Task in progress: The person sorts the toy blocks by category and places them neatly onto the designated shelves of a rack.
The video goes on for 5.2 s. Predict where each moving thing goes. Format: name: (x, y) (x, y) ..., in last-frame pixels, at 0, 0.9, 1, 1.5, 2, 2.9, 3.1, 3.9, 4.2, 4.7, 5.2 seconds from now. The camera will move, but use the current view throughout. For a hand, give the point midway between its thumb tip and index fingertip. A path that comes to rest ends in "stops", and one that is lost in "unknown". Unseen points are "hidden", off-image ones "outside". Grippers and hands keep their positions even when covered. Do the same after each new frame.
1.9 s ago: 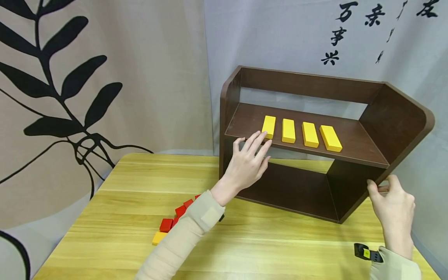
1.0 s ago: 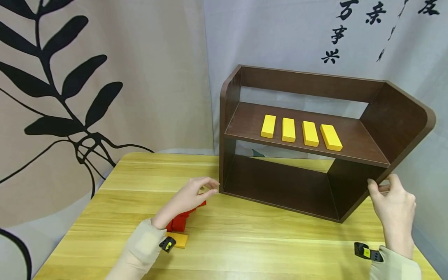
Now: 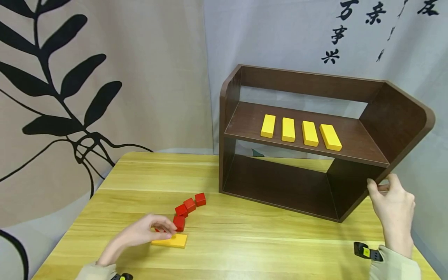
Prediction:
yellow rectangular block: (171, 240) (170, 241) (170, 240) (172, 239) (177, 232) (192, 201) (198, 193) (221, 164) (225, 153) (236, 140) (242, 135)
left hand: (170, 233) (166, 241) (167, 241) (168, 238) (173, 231) (188, 203) (193, 195) (214, 167) (219, 156) (230, 143) (236, 138)

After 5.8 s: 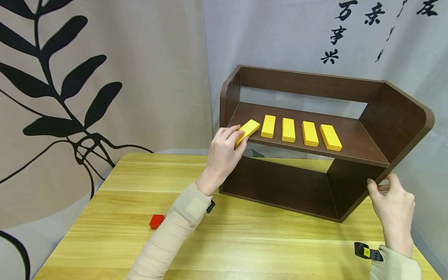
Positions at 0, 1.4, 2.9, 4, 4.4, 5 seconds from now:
red cube: (200, 201) (200, 201) (200, 201) (200, 200) (207, 203) (227, 208)
left hand: (241, 136) (246, 144) (216, 180) (200, 199) (206, 202) (227, 206)

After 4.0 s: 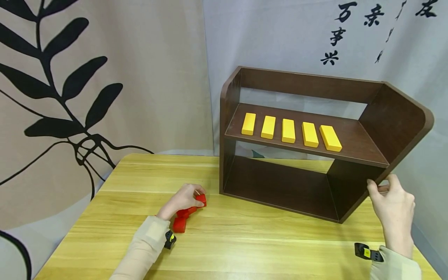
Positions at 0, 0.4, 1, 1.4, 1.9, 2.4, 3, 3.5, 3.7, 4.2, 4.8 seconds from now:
red cube: (201, 201) (207, 203) (227, 208) (247, 207) (274, 201) (287, 202) (288, 201) (295, 199) (300, 199) stops
left hand: (201, 200) (207, 202) (227, 207) (247, 206) (273, 201) (285, 201) (285, 210) (292, 216) (296, 218) (300, 219) (284, 219)

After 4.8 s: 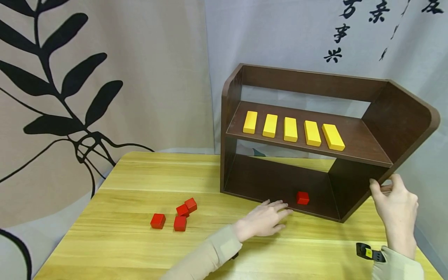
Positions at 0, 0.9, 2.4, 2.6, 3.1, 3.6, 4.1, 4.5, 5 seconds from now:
red cube: (191, 205) hidden (200, 204) (205, 203) (225, 200) (250, 197) (266, 197) (272, 199) (274, 199)
left hand: (285, 218) (209, 199) (199, 202) (204, 202) (224, 199) (249, 197) (264, 196) (271, 198) (269, 202)

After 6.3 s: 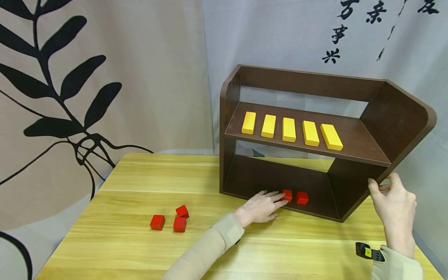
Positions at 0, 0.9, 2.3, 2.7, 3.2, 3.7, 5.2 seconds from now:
red cube: (182, 212) (182, 212) (185, 207) (187, 207) (199, 206) (213, 201) (260, 196)
left hand: (278, 208) (227, 201) (183, 207) (185, 208) (196, 205) (210, 200) (258, 195)

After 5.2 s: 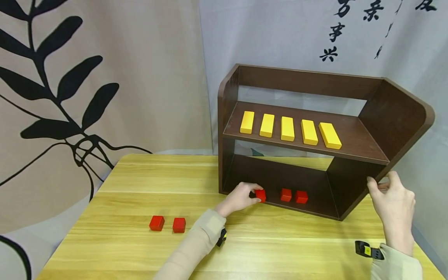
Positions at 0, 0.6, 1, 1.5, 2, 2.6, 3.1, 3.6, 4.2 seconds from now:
red cube: (260, 195) (265, 196) (266, 195) (270, 194) stops
left hand: (258, 194) (263, 194) (259, 200) (262, 204) (266, 204) (261, 204) (236, 204) (204, 207) (181, 225)

